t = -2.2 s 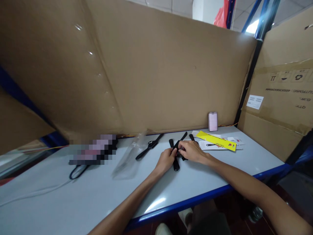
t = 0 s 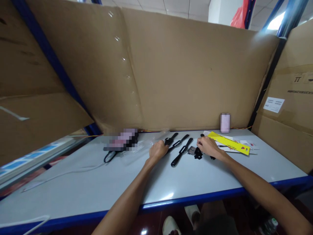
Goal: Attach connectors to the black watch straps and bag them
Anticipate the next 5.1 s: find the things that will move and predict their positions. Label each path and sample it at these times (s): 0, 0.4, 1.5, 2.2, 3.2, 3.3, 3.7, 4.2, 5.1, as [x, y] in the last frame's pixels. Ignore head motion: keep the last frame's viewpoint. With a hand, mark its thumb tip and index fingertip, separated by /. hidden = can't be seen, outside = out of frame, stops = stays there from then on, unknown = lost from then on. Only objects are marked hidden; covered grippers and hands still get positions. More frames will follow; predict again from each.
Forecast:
black watch strap: [168, 142] [177, 132] [190, 143] stops
left hand: [167, 145]/[165, 148] [179, 139]/[178, 143] [190, 146]/[191, 149] [190, 145]/[191, 152] stops
right hand: [199, 144]/[199, 147] [196, 140]/[196, 144] [192, 143]/[196, 146] [193, 142]/[193, 144] [194, 143]/[191, 142] [193, 142]/[191, 141] [195, 141]/[191, 140] [195, 144]/[192, 146] [192, 141]/[193, 141]

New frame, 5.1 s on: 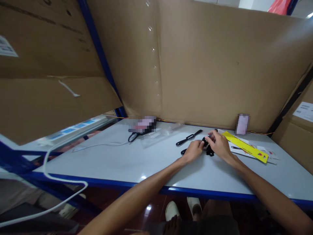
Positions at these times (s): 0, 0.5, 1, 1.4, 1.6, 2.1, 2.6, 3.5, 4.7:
right hand: [207, 137]/[207, 137] [206, 138]/[207, 137] [207, 137]/[206, 137] [209, 140]/[206, 140] stops

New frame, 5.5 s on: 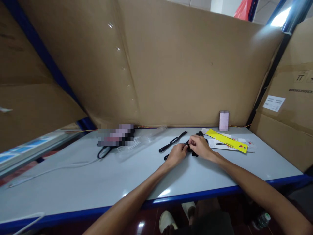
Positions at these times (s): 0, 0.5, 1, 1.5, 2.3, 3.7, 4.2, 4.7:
black watch strap: [188, 144] [188, 142] [186, 138] [190, 146] [172, 140] stops
black watch strap: [177, 151] [177, 151] [177, 151] [177, 151] [177, 151] [177, 151] [177, 151] [183, 147]
left hand: [186, 146]/[187, 152] [185, 143]/[185, 151] [186, 138]/[184, 146] [197, 150]/[190, 157] [169, 138]/[168, 143] [172, 140]/[168, 144] [172, 140]/[169, 143] [184, 148]/[186, 144]
right hand: [192, 145]/[190, 146] [195, 145]/[193, 146] [198, 132]/[195, 132] [193, 146]/[193, 146] [198, 140]/[197, 141] unknown

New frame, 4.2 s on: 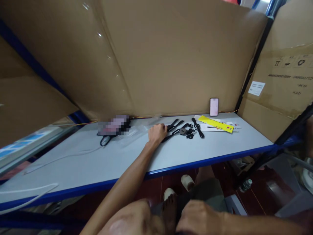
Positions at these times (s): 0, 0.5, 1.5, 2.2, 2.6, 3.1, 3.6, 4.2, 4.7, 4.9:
black watch strap: [175, 133] [177, 130] [174, 124] [172, 126] stops
black watch strap: [198, 128] [198, 128] [195, 130] [195, 121] [177, 131] [175, 132] stops
left hand: [167, 127]/[165, 131] [179, 133]/[180, 130] [166, 127]/[168, 126] [169, 129]/[168, 128] [165, 128]/[168, 128] [170, 127]/[172, 126] [169, 125]/[168, 124] [170, 126]/[171, 126] stops
right hand: [184, 220]/[177, 218] [192, 117]/[192, 119] [194, 131]/[195, 130] [193, 121]/[193, 119] [180, 128]/[178, 128] [187, 120]/[186, 121] [183, 142]/[179, 129] [188, 129]/[188, 128] [196, 120]/[193, 122] [196, 120]/[194, 121]

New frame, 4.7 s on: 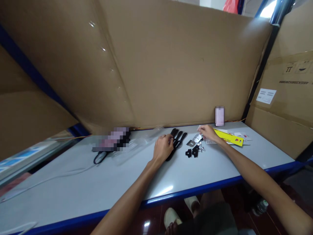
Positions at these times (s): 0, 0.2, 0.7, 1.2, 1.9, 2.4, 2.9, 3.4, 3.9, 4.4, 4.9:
black watch strap: [177, 146] [177, 146] [177, 146] [177, 146] [179, 144] [183, 140] [178, 130] [183, 131] stops
small square metal plate: [198, 138] [198, 138] [196, 139] [195, 138] [194, 138] [194, 129] [193, 130] [189, 134] [187, 135] [186, 136] [183, 135]
left hand: [171, 139]/[173, 139] [171, 140]/[173, 141] [177, 147]/[175, 144] [176, 149]/[175, 148] [179, 147]/[173, 148] [183, 144]/[179, 151] [182, 130]/[181, 138] [185, 134]/[185, 141] [188, 135]/[185, 141] [189, 135]/[186, 144] [187, 135]/[183, 144]
right hand: [200, 131]/[197, 132] [200, 131]/[199, 131] [194, 142]/[195, 138] [195, 145]/[194, 137] [195, 141]/[196, 140] [193, 127]/[198, 130] [193, 127]/[193, 126] [188, 133]/[193, 132] [187, 133]/[192, 134] [186, 134]/[191, 136] [200, 125]/[202, 132]

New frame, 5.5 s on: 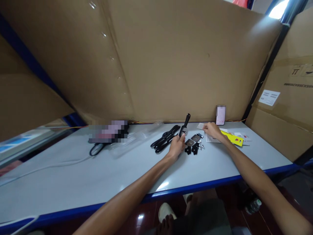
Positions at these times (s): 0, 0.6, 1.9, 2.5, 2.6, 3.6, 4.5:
black watch strap: [183, 131] [183, 132] [188, 135] [188, 137] [188, 136] [186, 133] [185, 133]
small square metal plate: [196, 138] [196, 138] [193, 130] [191, 135] [191, 136] [189, 135] hidden
left hand: [188, 132]/[183, 141] [187, 131]/[183, 140] [188, 138]/[185, 143] [192, 138]/[185, 144] [192, 137]/[185, 144] [192, 134]/[185, 143] [190, 134]/[185, 143]

